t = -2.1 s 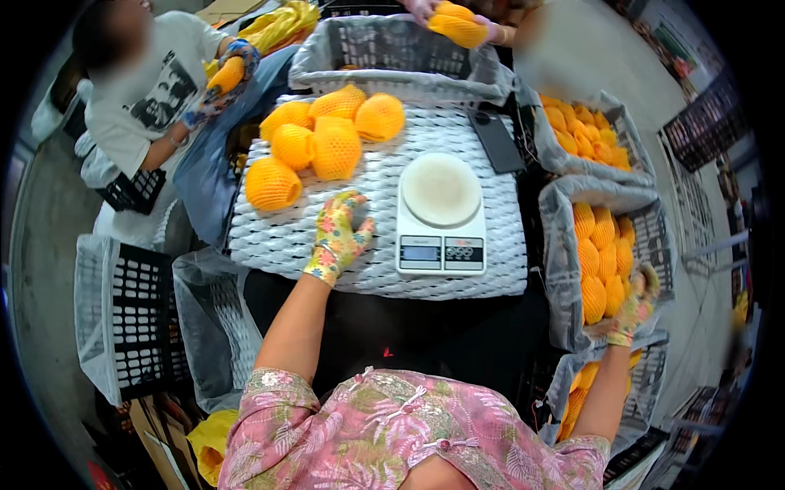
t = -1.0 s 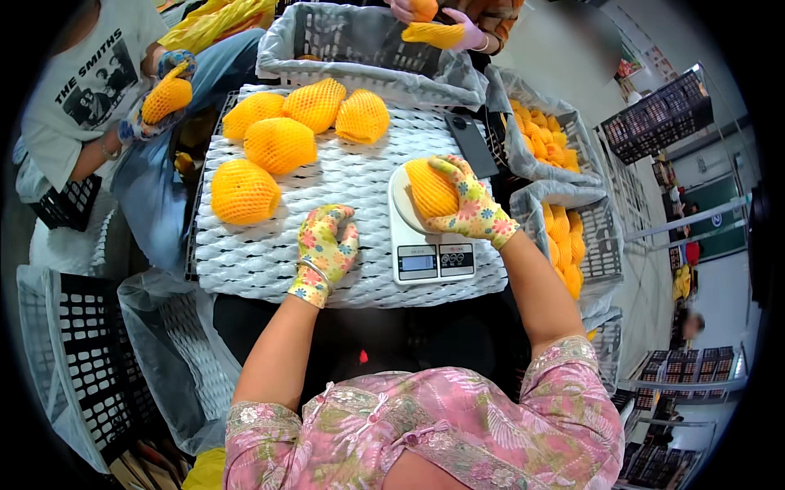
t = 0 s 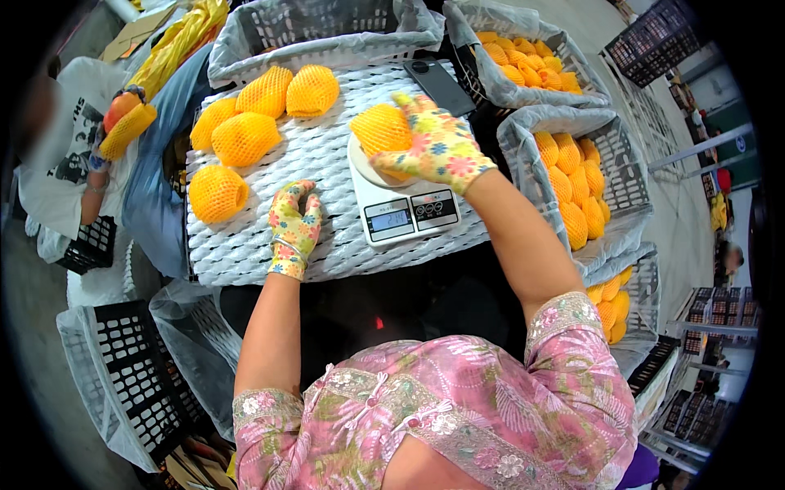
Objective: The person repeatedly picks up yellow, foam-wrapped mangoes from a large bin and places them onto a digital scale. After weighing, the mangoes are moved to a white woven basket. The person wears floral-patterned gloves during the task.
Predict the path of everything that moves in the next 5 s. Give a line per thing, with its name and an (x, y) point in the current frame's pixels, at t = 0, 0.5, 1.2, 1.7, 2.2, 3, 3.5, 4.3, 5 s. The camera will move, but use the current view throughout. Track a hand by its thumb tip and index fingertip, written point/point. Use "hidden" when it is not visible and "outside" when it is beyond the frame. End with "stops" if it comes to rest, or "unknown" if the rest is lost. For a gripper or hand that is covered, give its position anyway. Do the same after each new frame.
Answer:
yellow foam-wrapped mango: (384, 137) (390, 127) (605, 142) (575, 149) hidden hidden hidden hidden hidden
yellow foam-wrapped mango: (218, 194) (218, 194) (218, 194) (218, 194) (226, 189) (407, 133) (395, 136) (386, 132) (557, 245)
yellow foam-wrapped mango: hidden hidden hidden (317, 110) (317, 110) (317, 110) (323, 115) (312, 187) (280, 179)
left hand: (313, 199)/(312, 187) (297, 196)/(294, 182) (289, 209)/(287, 193) (301, 219)/(295, 201) (262, 186)/(216, 164) (417, 158)/(389, 99) (342, 128)/(300, 99) (319, 202)/(293, 164) (279, 188)/(262, 166)
right hand: (379, 157)/(403, 100) (397, 153)/(408, 94) (598, 141)/(616, 140) (573, 142)/(582, 135) (549, 165)/(555, 143) (523, 185)/(531, 154) (521, 187)/(530, 155) (376, 153)/(401, 90) (582, 275)/(591, 222)

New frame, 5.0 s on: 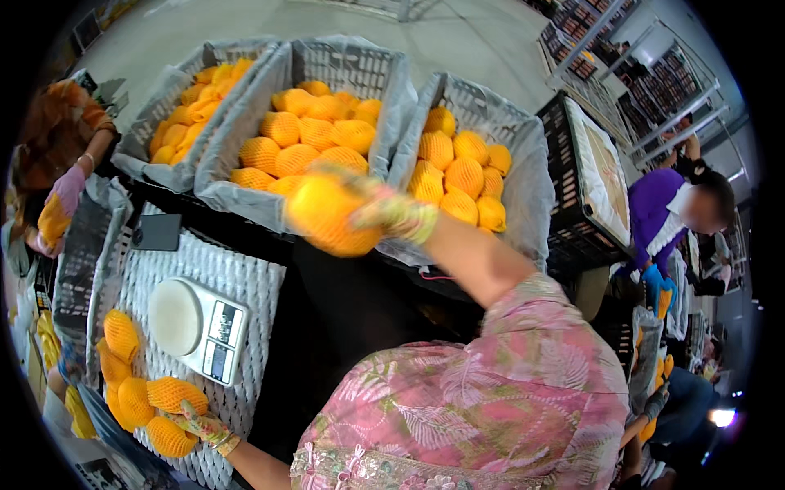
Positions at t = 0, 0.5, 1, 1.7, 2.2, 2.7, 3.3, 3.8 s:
yellow foam-wrapped mango: (331, 214) (487, 243) (490, 233) hidden hidden hidden hidden hidden
yellow foam-wrapped mango: (175, 396) (172, 394) (164, 377) (159, 319) (159, 319) (152, 323) (366, 132) (368, 103)
left hand: (178, 404)/(163, 398) (179, 402)/(169, 399) (179, 372)/(141, 368) (179, 360)/(160, 356) (182, 361)/(167, 351) (180, 365)/(166, 356) (179, 375)/(164, 367) (185, 384)/(166, 378)
right hand: (348, 232)/(316, 174) (485, 256)/(498, 222) (490, 252)/(497, 228) (337, 210)/(317, 186) (184, 298)/(147, 310) (170, 321)/(145, 306) (372, 131)/(372, 112) (370, 100)/(370, 88)

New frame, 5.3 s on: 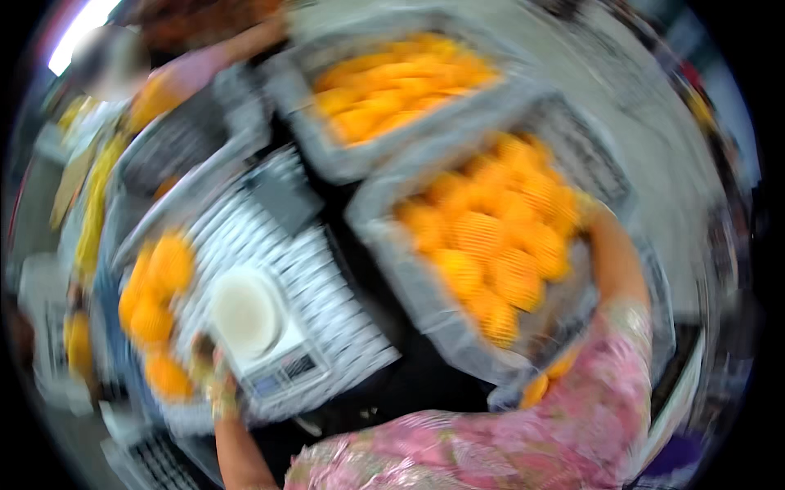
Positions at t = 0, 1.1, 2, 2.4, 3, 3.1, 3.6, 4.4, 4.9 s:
yellow foam-wrapped mango: (168, 374) (169, 350) (242, 296) (228, 297) (213, 289) (228, 319) (649, 322) (615, 300) (619, 292)
left hand: (219, 346)/(201, 329) (196, 356)/(155, 333) (218, 332)/(214, 315) (216, 335)/(213, 317) (206, 319)/(203, 302) (203, 320)/(201, 303) (206, 322)/(201, 307) (214, 316)/(203, 302) (205, 327)/(194, 313)
right hand: (567, 209)/(571, 189) (441, 284)/(465, 241) (298, 311)/(310, 242) (230, 330)/(213, 266) (215, 325)/(209, 261) (226, 351)/(218, 273) (661, 321)/(667, 328) (608, 299)/(631, 300) (610, 282)/(623, 285)

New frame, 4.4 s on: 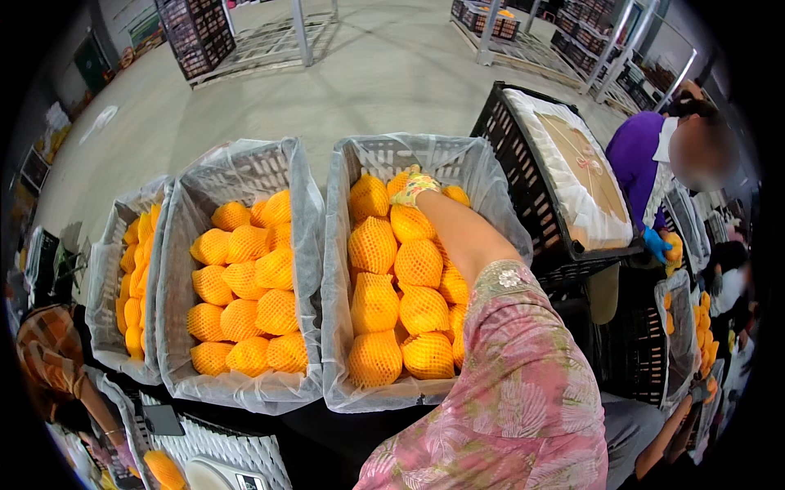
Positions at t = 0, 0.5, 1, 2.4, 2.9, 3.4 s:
yellow foam-wrapped mango: hidden hidden outside outside (205, 489) (184, 446)
yellow foam-wrapped mango: outside outside outside outside outside (197, 487)
left hand: outside outside outside outside outside (214, 489)/(178, 489)
right hand: (392, 200)/(415, 170) (385, 186)/(403, 169) (349, 148)/(355, 131) outside/(177, 465) outside/(182, 485) (191, 465)/(160, 418)

